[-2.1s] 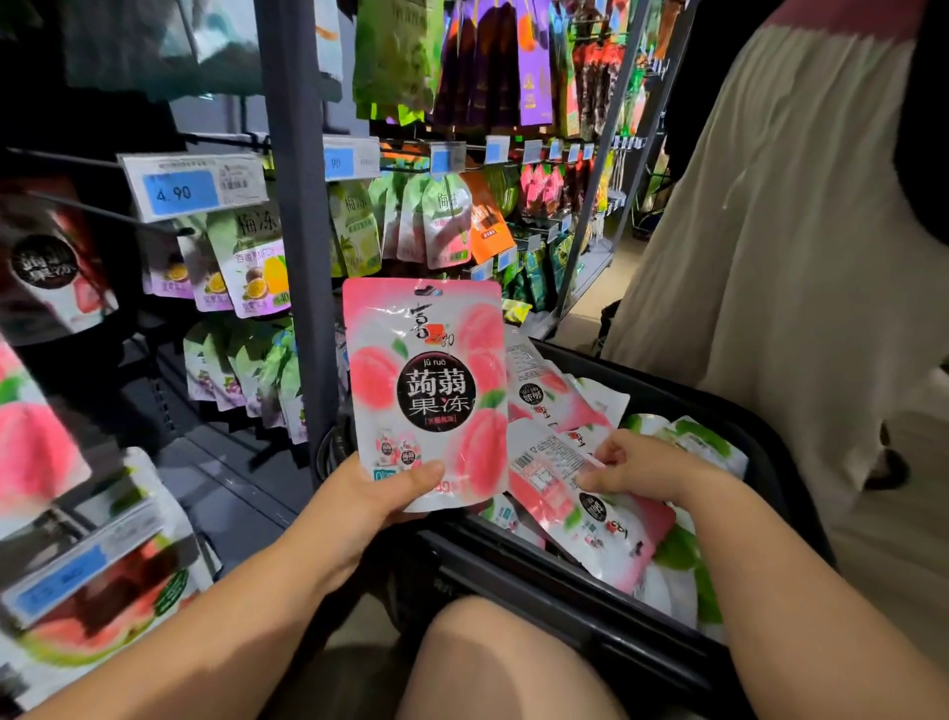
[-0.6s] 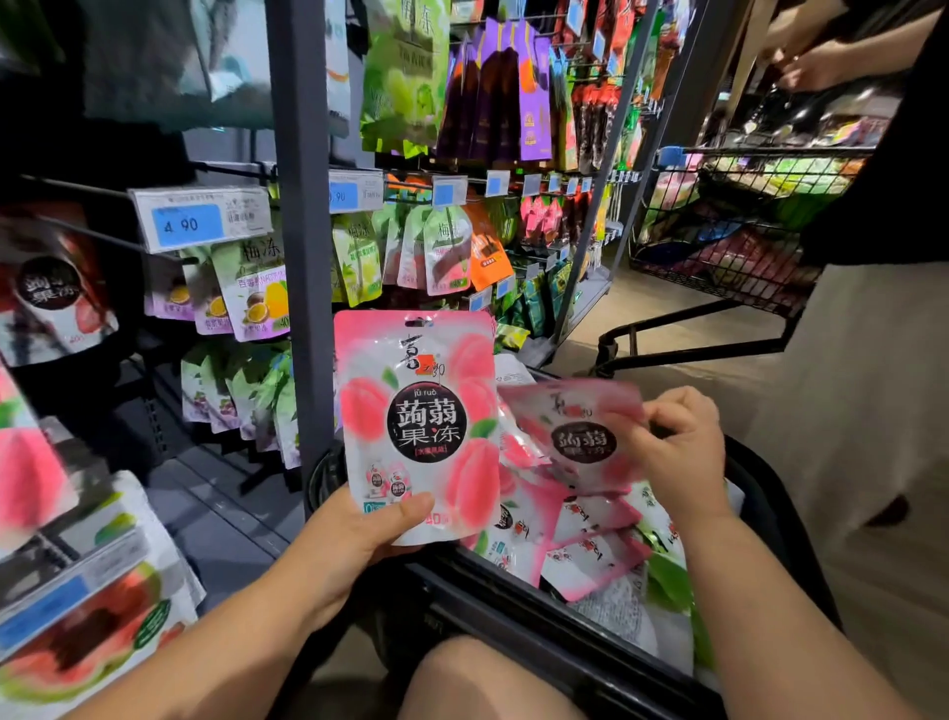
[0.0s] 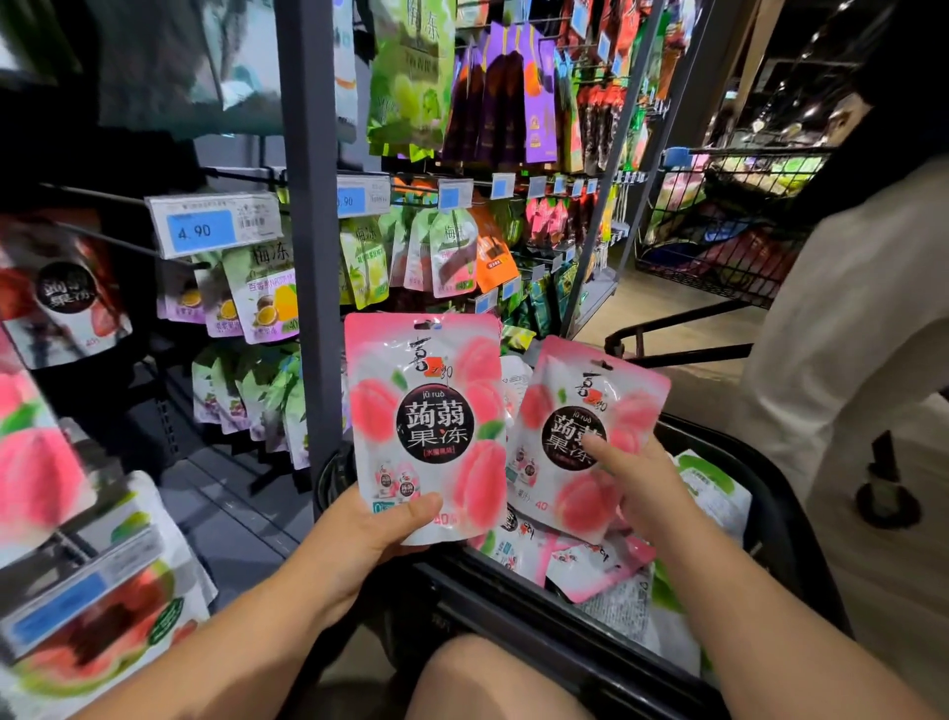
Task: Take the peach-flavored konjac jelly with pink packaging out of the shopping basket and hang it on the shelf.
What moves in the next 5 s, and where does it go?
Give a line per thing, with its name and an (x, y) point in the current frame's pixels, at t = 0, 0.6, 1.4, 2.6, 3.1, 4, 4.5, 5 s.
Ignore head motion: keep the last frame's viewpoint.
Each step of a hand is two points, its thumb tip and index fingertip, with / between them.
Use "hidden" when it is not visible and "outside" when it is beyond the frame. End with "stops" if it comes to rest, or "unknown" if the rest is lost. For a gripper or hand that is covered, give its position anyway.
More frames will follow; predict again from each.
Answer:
pink peach konjac jelly pouch: (429, 426) (357, 379) outside outside outside (38, 450) (28, 455) (17, 431)
pink peach konjac jelly pouch: (578, 441) (530, 373) (77, 452) outside outside hidden hidden hidden
left hand: (449, 508)/(449, 471) (367, 453)/(353, 425) outside outside outside outside outside outside
right hand: (578, 436)/(586, 424) (534, 429)/(534, 407) (145, 490)/(138, 461) (10, 478)/(77, 432) outside outside/(1, 454) outside/(20, 399) outside/(31, 369)

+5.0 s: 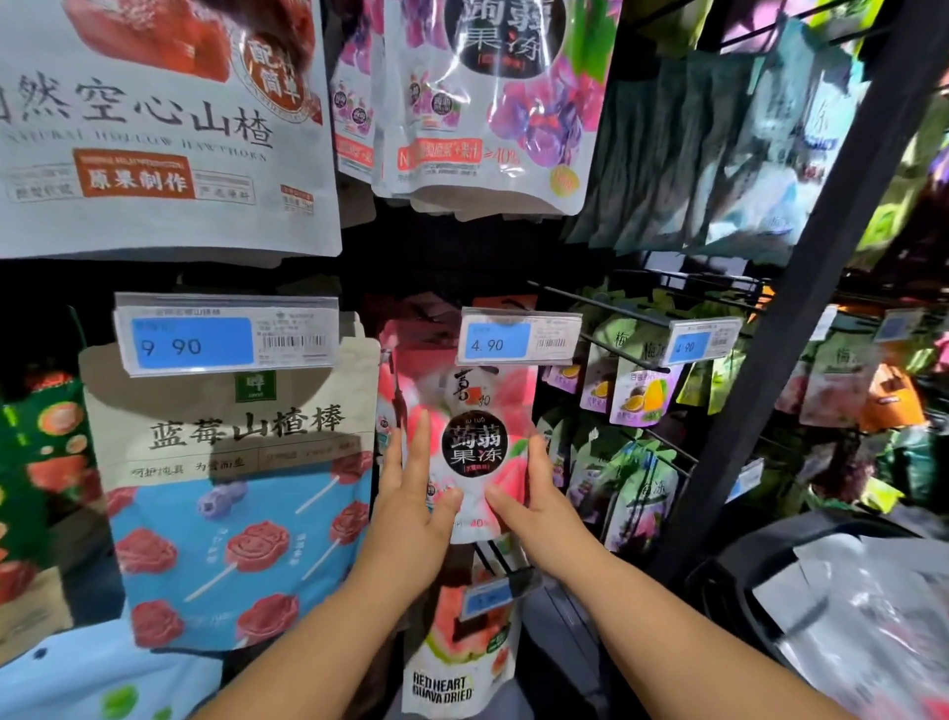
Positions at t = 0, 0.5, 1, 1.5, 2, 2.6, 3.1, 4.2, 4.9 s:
pink peach konjac jelly pouch: (470, 445) (449, 426) (446, 431) (458, 430) stops
pink peach konjac jelly pouch: hidden hidden hidden hidden outside outside outside outside (877, 625)
left hand: (460, 481)/(429, 406) (438, 457)/(407, 392) (444, 510)/(409, 430) (654, 542)/(648, 481) (878, 718)/(834, 707) outside/(865, 678) outside/(864, 672) outside/(924, 688) outside/(882, 662)
right hand: (482, 483)/(525, 418) (464, 467)/(503, 404) (481, 475)/(505, 424) (670, 506)/(666, 475) outside outside outside outside outside

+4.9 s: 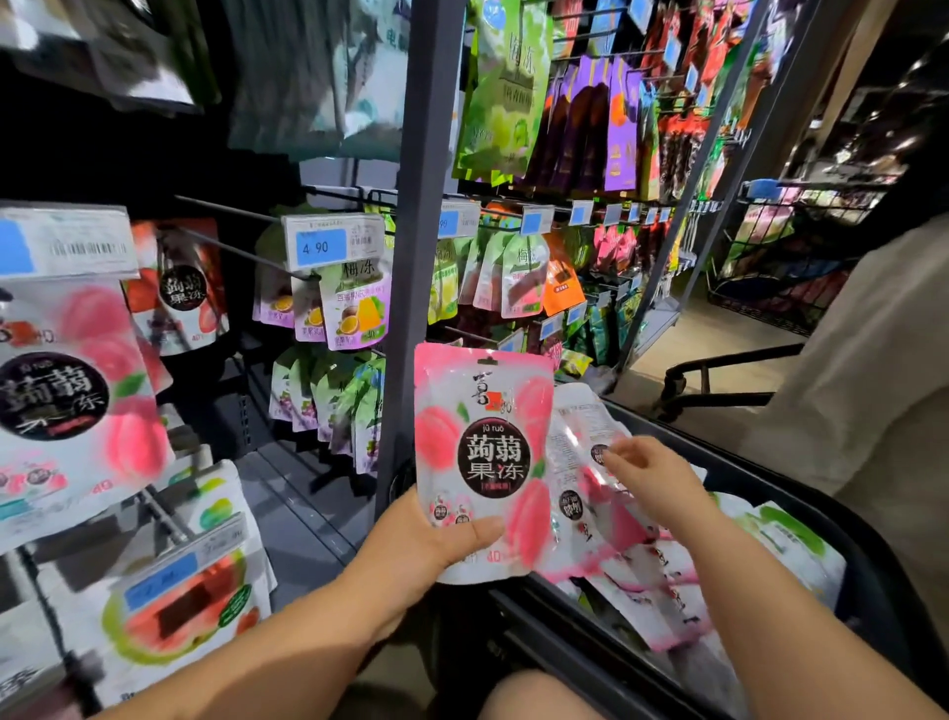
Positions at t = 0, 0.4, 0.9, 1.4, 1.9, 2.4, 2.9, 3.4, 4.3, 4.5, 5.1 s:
pink peach konjac jelly pouch: (486, 460) (481, 460) (475, 461) (470, 454) (470, 451) (469, 447) (445, 431) (308, 367) outside outside outside
pink peach konjac jelly pouch: (574, 512) (574, 512) (565, 520) (565, 503) (612, 465) (590, 486) (596, 448) (429, 399) (110, 437) (103, 430) (66, 431)
left hand: (505, 536)/(500, 486) (504, 534)/(494, 480) (493, 535)/(489, 481) (496, 533)/(480, 476) (486, 526)/(479, 474) (486, 523)/(474, 468) (468, 503)/(454, 457) (367, 443)/(342, 414) outside outside outside
right hand: (599, 454)/(607, 460) (591, 520)/(609, 500) (588, 515)/(584, 525) (600, 504)/(600, 500) (674, 411)/(676, 429) (589, 489)/(598, 442) (590, 509)/(595, 515) (443, 450)/(449, 409) (157, 475)/(178, 431) (155, 466)/(173, 430) (113, 459)/(139, 425)

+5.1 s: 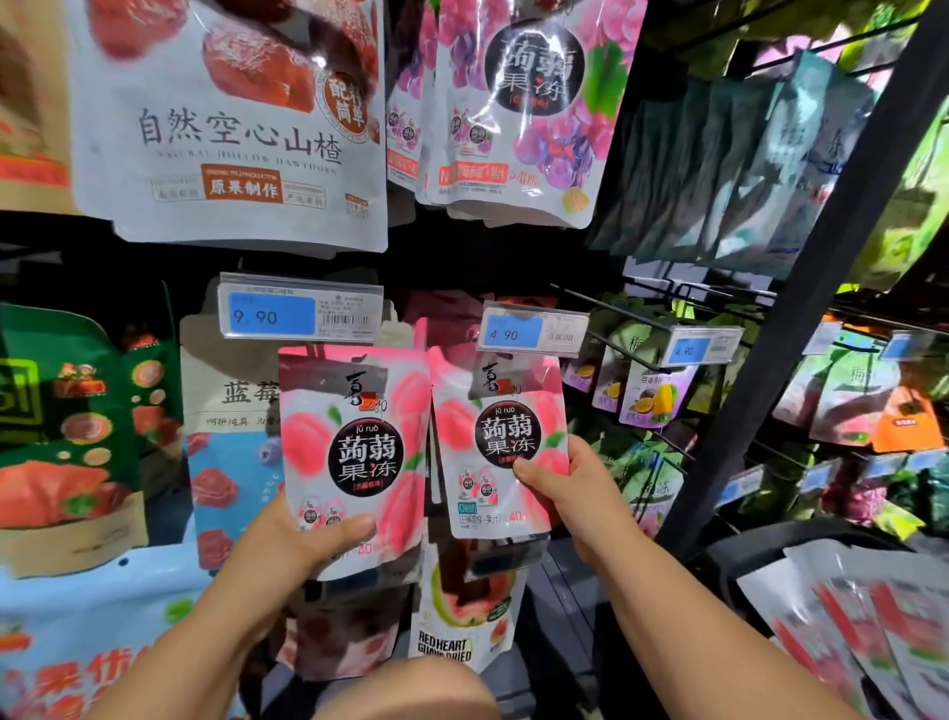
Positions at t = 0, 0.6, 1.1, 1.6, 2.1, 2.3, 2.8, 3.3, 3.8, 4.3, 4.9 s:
pink peach konjac jelly pouch: (357, 457) (378, 460) (438, 466) (509, 457) (511, 451) (504, 447) (488, 447) (474, 423) stops
pink peach konjac jelly pouch: (501, 441) (499, 435) (529, 426) hidden hidden hidden hidden hidden hidden hidden hidden
left hand: (378, 527)/(364, 471) (389, 535)/(385, 477) (437, 546)/(445, 496) (495, 483)/(494, 478) (511, 471)/(506, 463) (502, 464)/(490, 464) (498, 488)/(427, 407) (486, 448)/(434, 380) (483, 456)/(426, 386) (529, 476)/(532, 425) (854, 705)/(807, 695)
right hand: (510, 467)/(524, 448) (518, 476)/(562, 426) (458, 502)/(456, 492) (541, 478)/(533, 463) (546, 462)/(540, 455) (534, 453)/(533, 455) (516, 451)/(530, 423) (502, 428)/(508, 422) (504, 432)/(513, 428) (573, 454)/(575, 432) outside

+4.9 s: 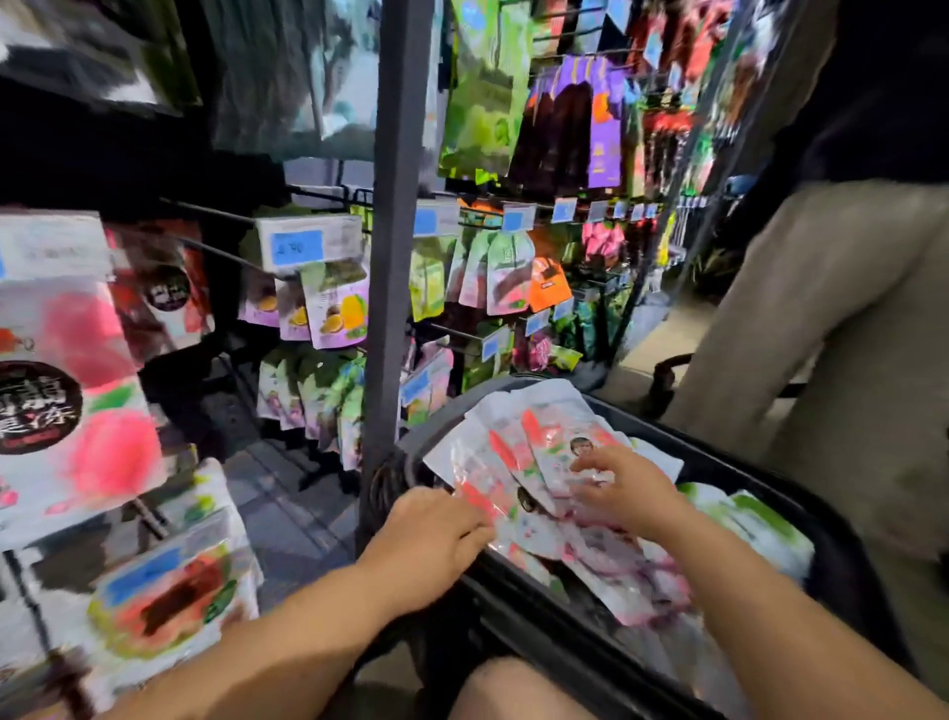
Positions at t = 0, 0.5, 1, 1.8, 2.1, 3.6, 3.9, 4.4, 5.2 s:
pink peach konjac jelly pouch: (571, 442) (571, 442) (571, 440) (585, 478) (581, 463) (462, 433) (450, 423) (443, 413) (299, 387)
pink peach konjac jelly pouch: (519, 445) (519, 445) (519, 445) (519, 445) (519, 445) (569, 446) (581, 464) (573, 465) (373, 474)
left hand: (499, 521)/(484, 527) (502, 528)/(502, 533) (504, 531)/(499, 539) (503, 531)/(488, 541) (511, 531)/(502, 527) (479, 495)/(470, 468) (466, 483)/(452, 460) (447, 471)/(429, 453) (348, 489)/(339, 458)
right hand: (573, 494)/(571, 474) (589, 502)/(598, 463) (607, 465)/(610, 483) (584, 438)/(648, 388) (577, 454)/(589, 447) (585, 456)/(585, 472) (630, 416)/(619, 422) (578, 359)/(573, 369) (330, 320)/(366, 328)

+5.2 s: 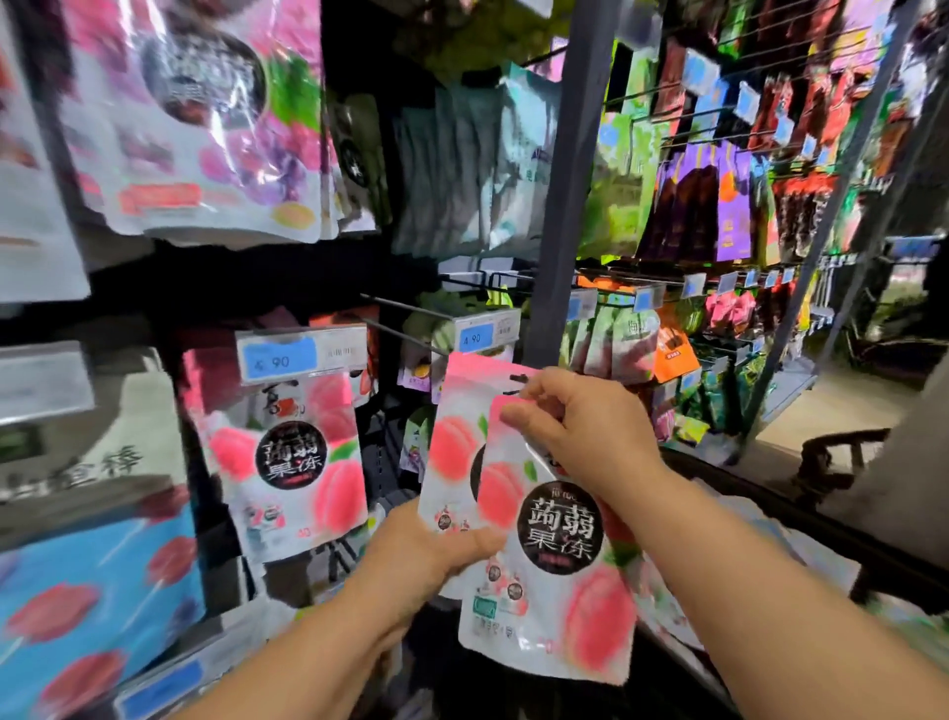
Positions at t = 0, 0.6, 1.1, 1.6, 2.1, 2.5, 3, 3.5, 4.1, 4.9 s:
pink peach konjac jelly pouch: (467, 453) (288, 484) (147, 571) (66, 585) (73, 570) (149, 548) (275, 523) (308, 483) (294, 479) (274, 439)
pink peach konjac jelly pouch: (555, 537) (391, 514) (334, 488) (305, 475) (305, 466) (295, 458) hidden hidden hidden hidden
left hand: (510, 547)/(496, 517) (349, 545)/(334, 530) (168, 632)/(141, 646) (93, 651)/(82, 652) (91, 637)/(89, 610) (164, 617)/(165, 567) (247, 540)/(256, 542) (278, 494)/(276, 494) (295, 514)/(241, 449) (272, 471)/(216, 426)
right hand: (500, 401)/(523, 407) (392, 550)/(395, 497) (349, 516)/(347, 468) (313, 499)/(322, 459) (313, 478)/(352, 452) (247, 514)/(247, 500) (297, 520)/(308, 484) (331, 462)/(335, 447) (299, 525)/(344, 430) (293, 488)/(320, 418)

